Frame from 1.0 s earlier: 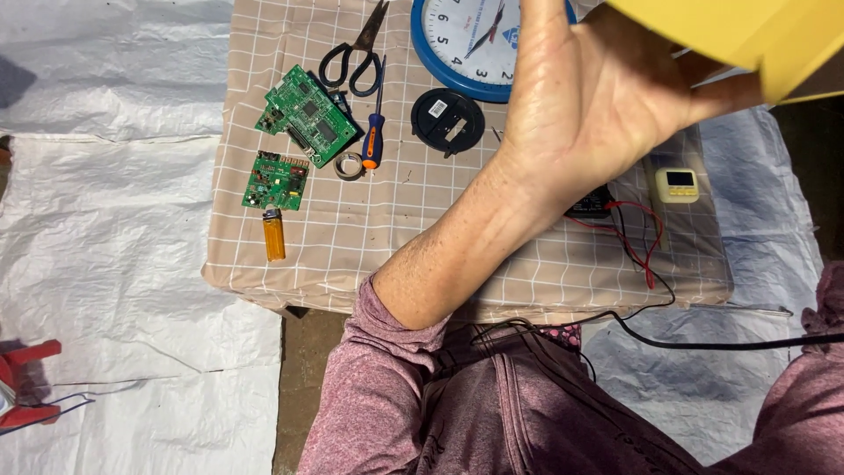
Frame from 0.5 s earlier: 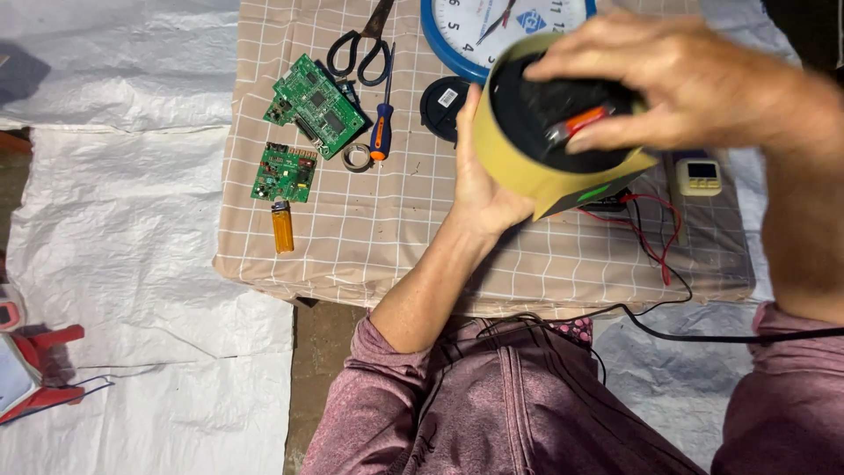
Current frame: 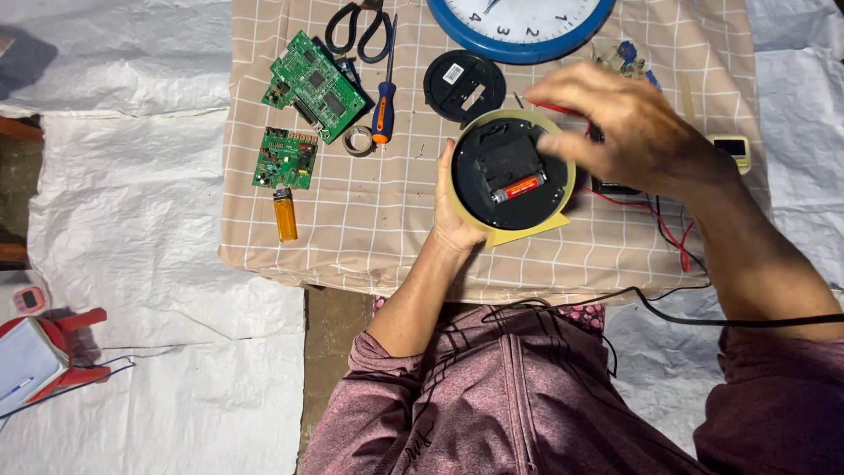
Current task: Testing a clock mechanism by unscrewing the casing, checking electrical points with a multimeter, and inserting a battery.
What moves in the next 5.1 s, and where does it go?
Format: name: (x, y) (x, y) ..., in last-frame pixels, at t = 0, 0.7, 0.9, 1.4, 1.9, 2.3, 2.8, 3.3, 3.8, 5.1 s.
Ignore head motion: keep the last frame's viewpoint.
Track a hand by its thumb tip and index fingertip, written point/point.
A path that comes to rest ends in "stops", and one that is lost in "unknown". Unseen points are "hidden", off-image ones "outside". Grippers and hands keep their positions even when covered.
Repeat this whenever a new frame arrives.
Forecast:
yellow round clock with black back: (512, 175) (508, 175) (509, 165) (496, 166) stops
left hand: (451, 142)/(502, 139) (453, 142)/(496, 148) (448, 138)/(499, 145) (476, 167)/(454, 126) (491, 188)/(482, 150) (494, 199)/(485, 162) (479, 173)/(478, 156) (479, 183)/(476, 174) (478, 187)/(478, 169) (506, 208)/(460, 147)
right hand: (546, 144)/(525, 102) (546, 128)/(535, 130) (548, 122)/(539, 123) (535, 144)/(530, 138) (536, 144)/(529, 136) (534, 174)/(513, 158) (518, 159)/(510, 150) (526, 163)/(518, 160) (529, 169)/(514, 157) (510, 168)/(492, 150)

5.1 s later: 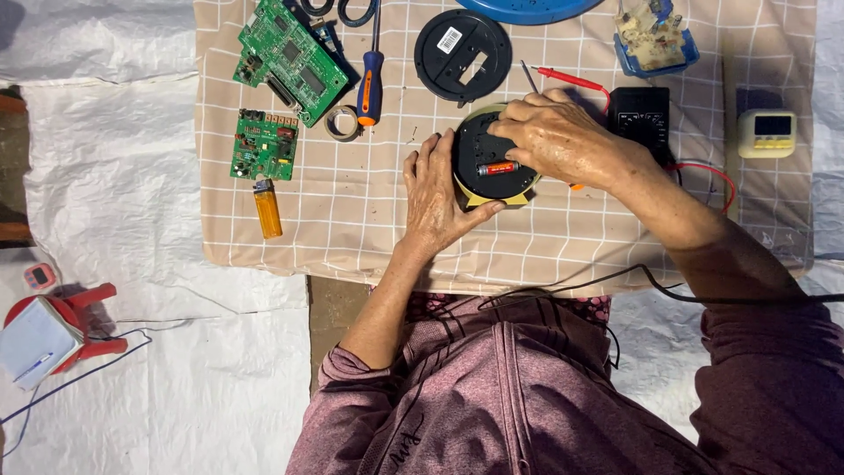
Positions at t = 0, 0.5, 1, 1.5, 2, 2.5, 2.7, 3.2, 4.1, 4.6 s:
right hand: (512, 153)/(491, 132) (506, 165)/(495, 136) (507, 175)/(490, 133) (507, 175)/(491, 135) (498, 177)/(488, 132) (504, 175)/(484, 137) (503, 176)/(485, 137) (503, 176)/(485, 137) (499, 190)/(478, 136) (581, 104)/(583, 78)

